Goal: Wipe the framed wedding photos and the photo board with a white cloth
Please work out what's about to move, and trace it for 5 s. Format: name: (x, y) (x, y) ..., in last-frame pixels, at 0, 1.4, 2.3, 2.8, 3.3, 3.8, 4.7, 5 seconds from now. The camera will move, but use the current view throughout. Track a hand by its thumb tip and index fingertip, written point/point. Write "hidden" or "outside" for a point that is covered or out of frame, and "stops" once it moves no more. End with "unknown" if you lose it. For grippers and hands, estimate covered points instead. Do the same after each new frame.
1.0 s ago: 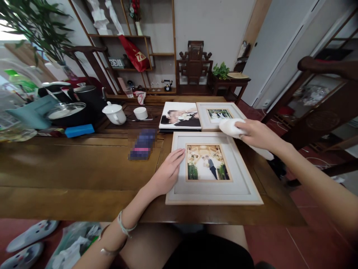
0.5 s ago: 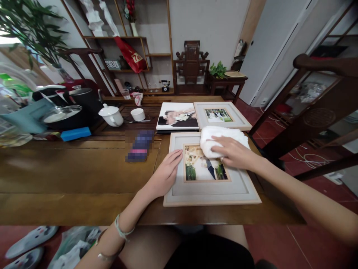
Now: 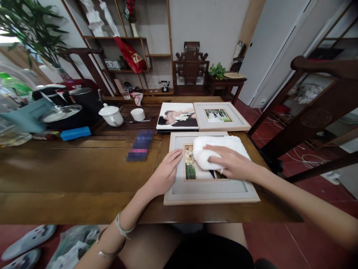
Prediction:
white cloth: (220, 152) (218, 136) (222, 151) (217, 153) (215, 167) (215, 148) (223, 154) (210, 172)
right hand: (221, 167)/(208, 164) (212, 149)/(204, 144) (212, 165)/(206, 162) (206, 167)/(201, 167) (207, 186)/(200, 184) (205, 163)/(201, 162) (207, 165)/(204, 162) (189, 185)/(186, 180)

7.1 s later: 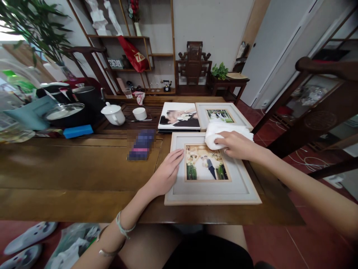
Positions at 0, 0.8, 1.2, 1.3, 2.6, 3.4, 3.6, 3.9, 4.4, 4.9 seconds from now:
white cloth: (228, 135) (224, 137) (223, 136) (223, 140) (222, 173) (222, 137) (223, 160) (221, 179) (220, 134) (216, 186)
right hand: (229, 147)/(217, 147) (223, 148)/(215, 150) (218, 149)/(210, 146) (219, 154)/(210, 152) (228, 191)/(211, 192) (211, 150)/(206, 147) (213, 178)/(208, 176) (213, 203)/(205, 200) (209, 145)/(205, 143) (206, 207)/(198, 207)

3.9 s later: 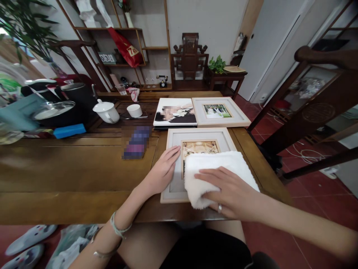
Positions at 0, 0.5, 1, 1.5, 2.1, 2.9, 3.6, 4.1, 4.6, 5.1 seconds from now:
white cloth: (218, 176) (216, 130) (213, 183) (215, 142) (203, 182) (190, 129) (221, 131) (220, 178) (218, 131) (214, 182)
right hand: (209, 201)/(201, 198) (206, 141)/(201, 139) (202, 205)/(194, 206) (198, 153)/(193, 150) (182, 207)/(176, 205) (183, 141)/(174, 139) (222, 144)/(208, 146) (219, 200)/(205, 202) (216, 144)/(204, 144) (220, 201)/(205, 204)

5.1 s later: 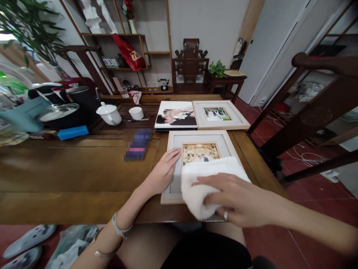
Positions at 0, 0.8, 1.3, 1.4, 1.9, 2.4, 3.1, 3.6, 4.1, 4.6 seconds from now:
white cloth: (214, 183) (218, 143) (216, 177) (219, 163) (218, 143) (219, 182) (215, 150) (217, 171) (210, 147) (204, 179)
right hand: (219, 202)/(205, 205) (212, 154)/(202, 153) (214, 198)/(200, 195) (213, 180)/(201, 176) (210, 153)/(203, 151) (217, 204)/(203, 203) (208, 165)/(198, 164) (211, 186)/(197, 182) (202, 163)/(189, 157) (189, 199)/(180, 192)

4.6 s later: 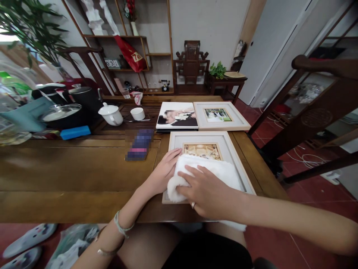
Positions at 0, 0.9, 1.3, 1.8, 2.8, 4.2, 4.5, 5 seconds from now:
white cloth: (205, 179) (242, 175) (224, 133) (225, 182) (212, 182) (223, 134) (227, 148) (223, 151)
right hand: (191, 199)/(181, 192) (239, 191)/(220, 190) (227, 145)/(215, 143) (223, 203)/(208, 199) (210, 203)/(191, 199) (222, 145)/(209, 146) (226, 163)/(212, 163) (216, 163)/(205, 159)

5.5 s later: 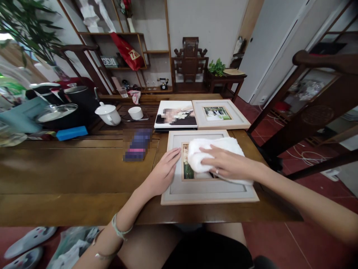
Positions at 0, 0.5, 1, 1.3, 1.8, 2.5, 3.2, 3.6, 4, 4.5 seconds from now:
white cloth: (217, 156) (222, 155) (214, 142) (214, 186) (219, 152) (214, 176) (213, 139) (211, 183) (209, 161) (206, 184)
right hand: (213, 169)/(202, 168) (222, 172)/(209, 171) (213, 154)/(203, 152) (227, 205)/(210, 205) (221, 164)/(210, 166) (219, 195)/(206, 196) (208, 152)/(197, 150) (199, 210)/(184, 201) (194, 178)/(185, 171) (189, 205)/(179, 200)

